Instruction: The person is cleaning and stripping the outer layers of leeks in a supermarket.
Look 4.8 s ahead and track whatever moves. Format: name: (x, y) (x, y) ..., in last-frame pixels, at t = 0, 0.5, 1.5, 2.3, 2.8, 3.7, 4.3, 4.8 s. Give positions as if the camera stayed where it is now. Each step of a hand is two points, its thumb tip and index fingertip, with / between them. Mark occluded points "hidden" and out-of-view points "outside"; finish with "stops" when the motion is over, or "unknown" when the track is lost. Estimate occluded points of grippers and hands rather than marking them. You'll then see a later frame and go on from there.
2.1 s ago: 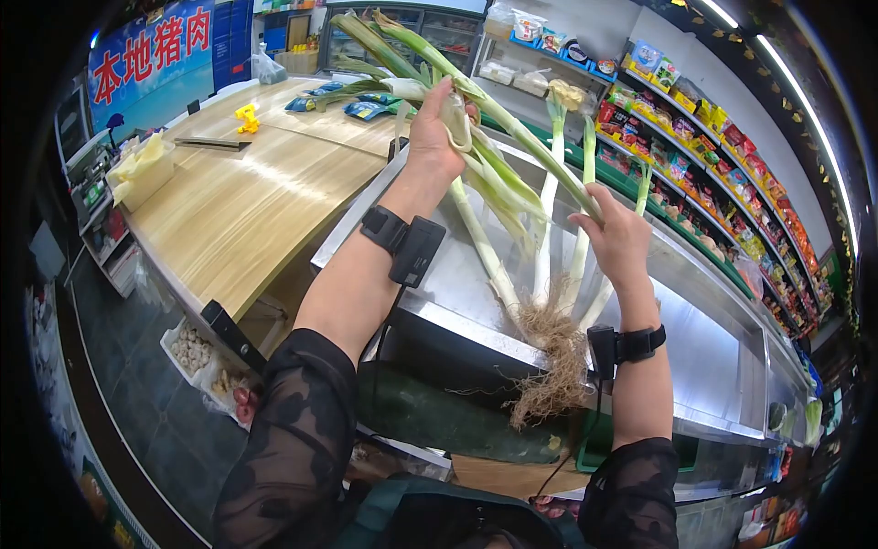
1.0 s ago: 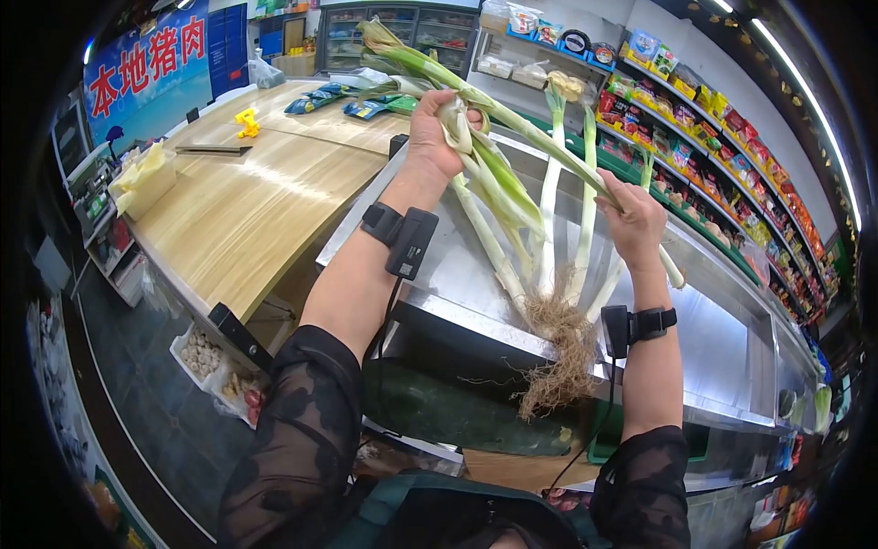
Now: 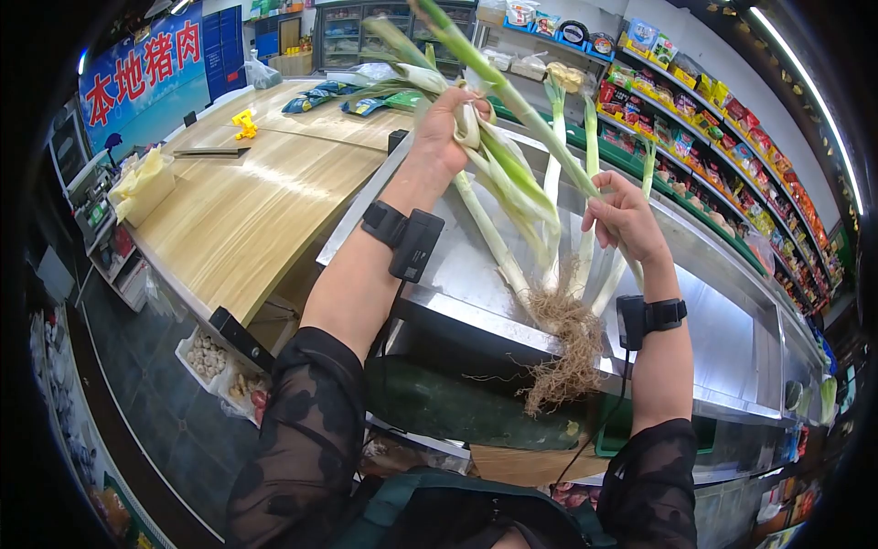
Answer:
leek with trimmed roots: (538, 128) (560, 134) (543, 142) (546, 144) (546, 147) (539, 151) (532, 151) (531, 153)
left hand: (469, 92)/(470, 92) (483, 86)/(490, 97) (472, 85)/(466, 83) (469, 83)/(463, 84) (463, 86)/(460, 83) (465, 79)/(463, 75) (447, 74)/(457, 74) (463, 90)/(480, 89)
right hand: (590, 198)/(592, 193) (593, 192)/(594, 188) (580, 202)/(587, 193) (586, 205)/(598, 190) (580, 204)/(590, 193) (569, 204)/(571, 201) (567, 202)/(568, 199) (564, 204)/(559, 204)

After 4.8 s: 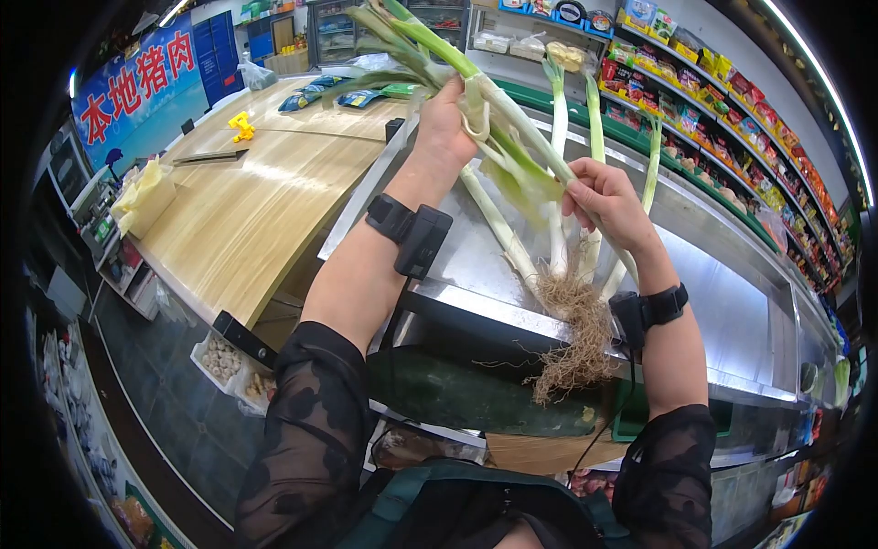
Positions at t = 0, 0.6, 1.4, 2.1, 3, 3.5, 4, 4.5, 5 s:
leek with trimmed roots: (530, 133) (569, 118) (547, 132) (563, 137) (608, 152) (646, 165) (657, 178) (567, 149) (563, 145)
bunch of stripped leek leaves: (471, 117) (475, 113) (476, 126) (518, 138) (525, 156) (537, 171) (505, 142) stops
left hand: (455, 73)/(472, 70) (464, 72)/(472, 70) (493, 80)/(480, 77) (532, 108)/(524, 99) (560, 124)/(548, 134) (565, 184)/(567, 163) (503, 101)/(509, 94) (528, 90)/(523, 97) (532, 98)/(526, 92)
right hand: (568, 185)/(562, 185) (587, 157)/(583, 164) (579, 172)/(578, 176) (575, 156)/(567, 166) (618, 142)/(597, 154) (648, 135)/(630, 157) (667, 138)/(642, 148) (572, 174)/(569, 182) (573, 168)/(560, 179)

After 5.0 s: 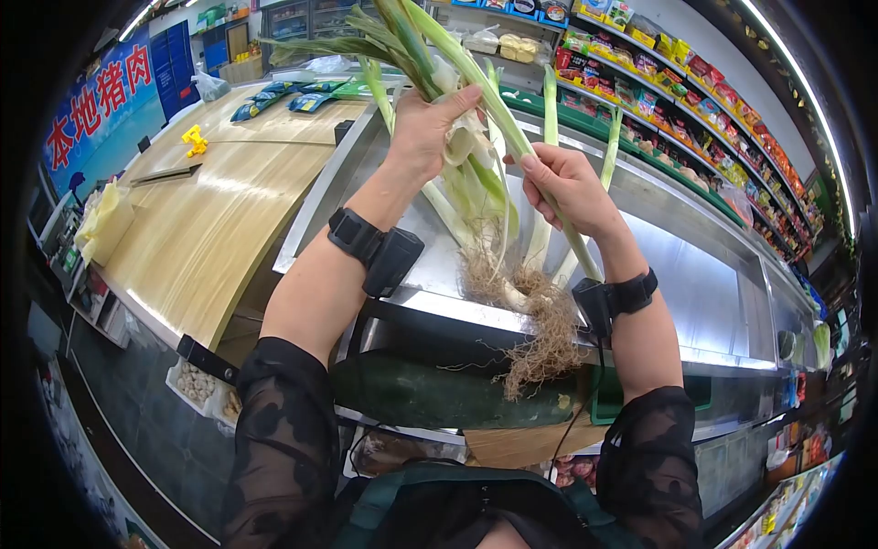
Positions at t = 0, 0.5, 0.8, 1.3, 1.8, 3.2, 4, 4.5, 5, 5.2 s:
leek with trimmed roots: (513, 136) (513, 138) (514, 141) (496, 138) (478, 134) (657, 183) (676, 193) stops
bunch of stripped leek leaves: (457, 130) (457, 131) (456, 132) (451, 130) (453, 136) (478, 154) (400, 130) (402, 131) (404, 132) (413, 124)
left hand: (479, 90)/(474, 84) (471, 97)/(471, 86) (460, 99)/(465, 95) (455, 94)/(463, 94) (452, 83)/(478, 98) (501, 125)/(491, 125) (399, 96)/(401, 96) (390, 94)/(388, 95) (390, 97)/(388, 101) (405, 83)/(405, 85)
right hand: (525, 158)/(513, 170) (522, 161)/(512, 166) (538, 152)/(513, 167) (521, 161)/(507, 162) (515, 171)/(502, 174) (730, 147)/(710, 140) (735, 197)/(724, 192) (728, 206)/(720, 205) (720, 208)/(713, 209) (723, 197)/(713, 195)

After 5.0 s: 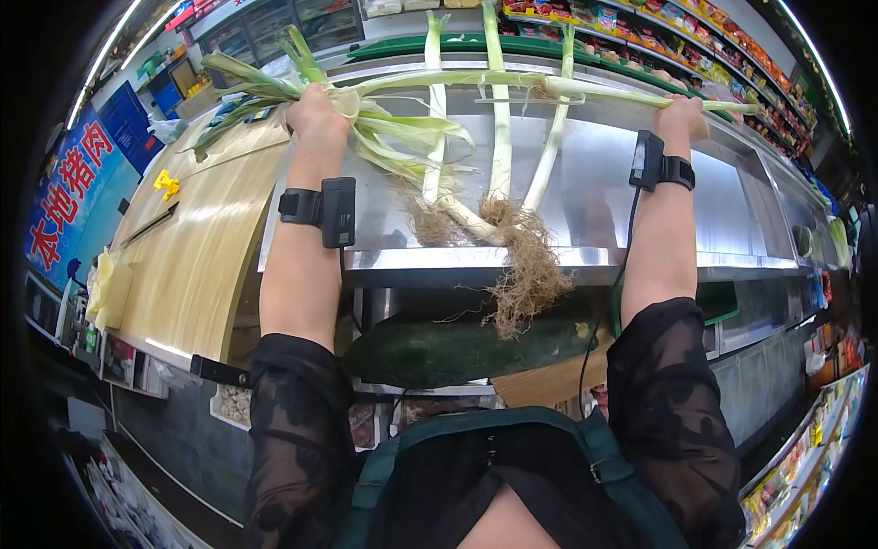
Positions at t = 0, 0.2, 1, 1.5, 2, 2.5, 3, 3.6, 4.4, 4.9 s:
leek with trimmed roots: (638, 99) (638, 94) (607, 87) (649, 107) (537, 73) (483, 65) (475, 73) (479, 80) (461, 56) (498, 60)
bunch of stripped leek leaves: (343, 107) (348, 97) (464, 123) (418, 110) (443, 105) (440, 99) (435, 98) (436, 102) (406, 83) (415, 97)
left hand: (318, 80)/(320, 84) (327, 63)/(330, 65) (490, 145)/(496, 121) (449, 126)/(457, 102) (472, 108)/(468, 91) (486, 109)/(475, 79) (478, 109)/(471, 81) (475, 105)/(471, 80) (427, 58)/(425, 53) (440, 72)/(438, 63)
right hand: (695, 98)/(688, 101) (695, 86)/(684, 85) (676, 57)/(653, 49) (692, 91)/(682, 89) (560, 27)/(544, 29) (491, 36)/(480, 25) (483, 48)/(475, 33) (488, 47)/(479, 35) (466, 59)/(458, 32) (498, 35)/outside

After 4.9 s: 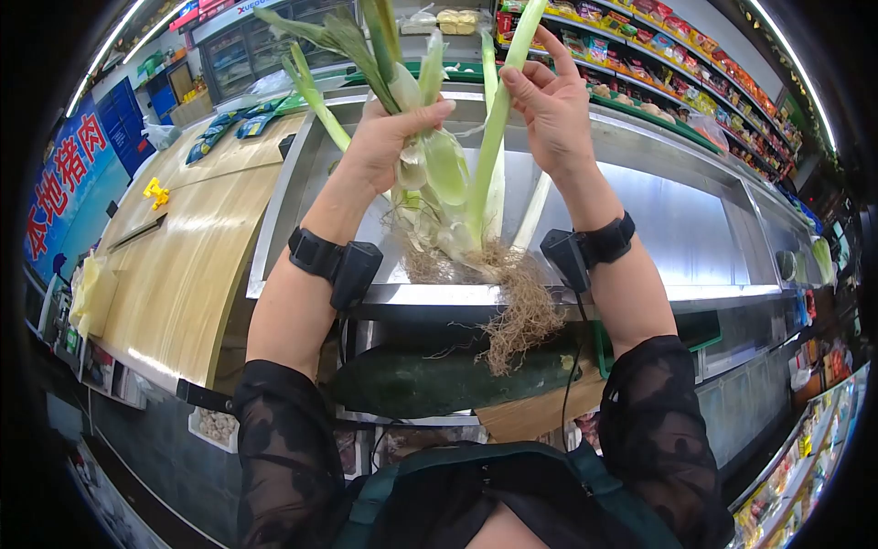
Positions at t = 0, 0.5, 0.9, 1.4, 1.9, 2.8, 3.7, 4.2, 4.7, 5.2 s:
leek with trimmed roots: (502, 99) (453, 98) (405, 86) (399, 85) (399, 82) (379, 84) (447, 78) (483, 79) (526, 94) (530, 95)
bunch of stripped leek leaves: (417, 130) (413, 118) (378, 106) (373, 107) (373, 108) (372, 118) (397, 116) (424, 130) stops
left hand: (445, 107)/(442, 97) (461, 113)/(461, 93) (398, 82)/(392, 75) (388, 76)/(387, 74) (382, 81)/(386, 80) (377, 90)/(376, 84) (397, 86)/(404, 79) (460, 135)/(449, 123) (448, 118)/(473, 124) (428, 113)/(422, 141)
right hand: (506, 74)/(533, 32) (466, 90)/(471, 58) (435, 158)/(439, 124) (431, 150)/(424, 130) (437, 153)/(432, 129) (435, 156)/(432, 129) (466, 95)/(451, 117) (478, 88)/(475, 118) (522, 76)/(506, 91) (525, 76)/(509, 90)

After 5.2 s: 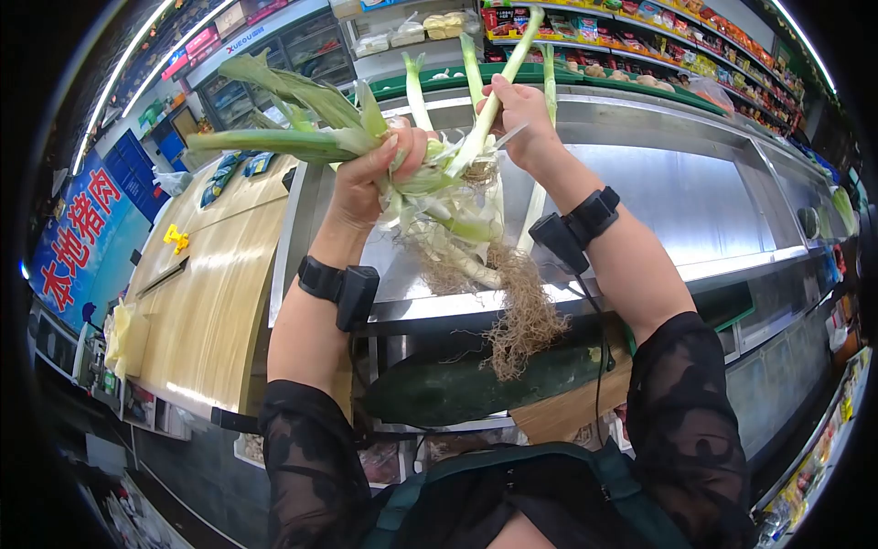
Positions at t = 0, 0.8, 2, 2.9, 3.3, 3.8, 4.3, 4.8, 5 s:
leek with trimmed roots: (499, 93) (483, 85) (468, 84) (514, 82) (560, 74) (467, 141) (436, 118) stops
bunch of stripped leek leaves: (390, 155) (406, 164) (418, 169) (417, 160) (402, 154) (337, 153) (383, 156) (389, 152) (372, 145)
leek with trimmed roots: (540, 185) (540, 185) (540, 185) (540, 185) (540, 185) (540, 185) (547, 149) (515, 104) (394, 105)
left hand: (392, 136)/(395, 162) (434, 140)/(446, 133) (462, 179)/(452, 162) (455, 156)/(455, 149) (428, 136)/(430, 134) (302, 101)/(327, 100) (370, 112)/(380, 121) (369, 115)/(373, 114) (358, 108)/(366, 107)
right hand: (497, 74)/(485, 91) (502, 63)/(479, 73) (491, 76)/(452, 76) (527, 56)/(507, 55) (557, 56)/(545, 58) (448, 146)/(461, 155) (536, 117)/(553, 126) (498, 78)/(507, 75) (447, 116)/(451, 96)

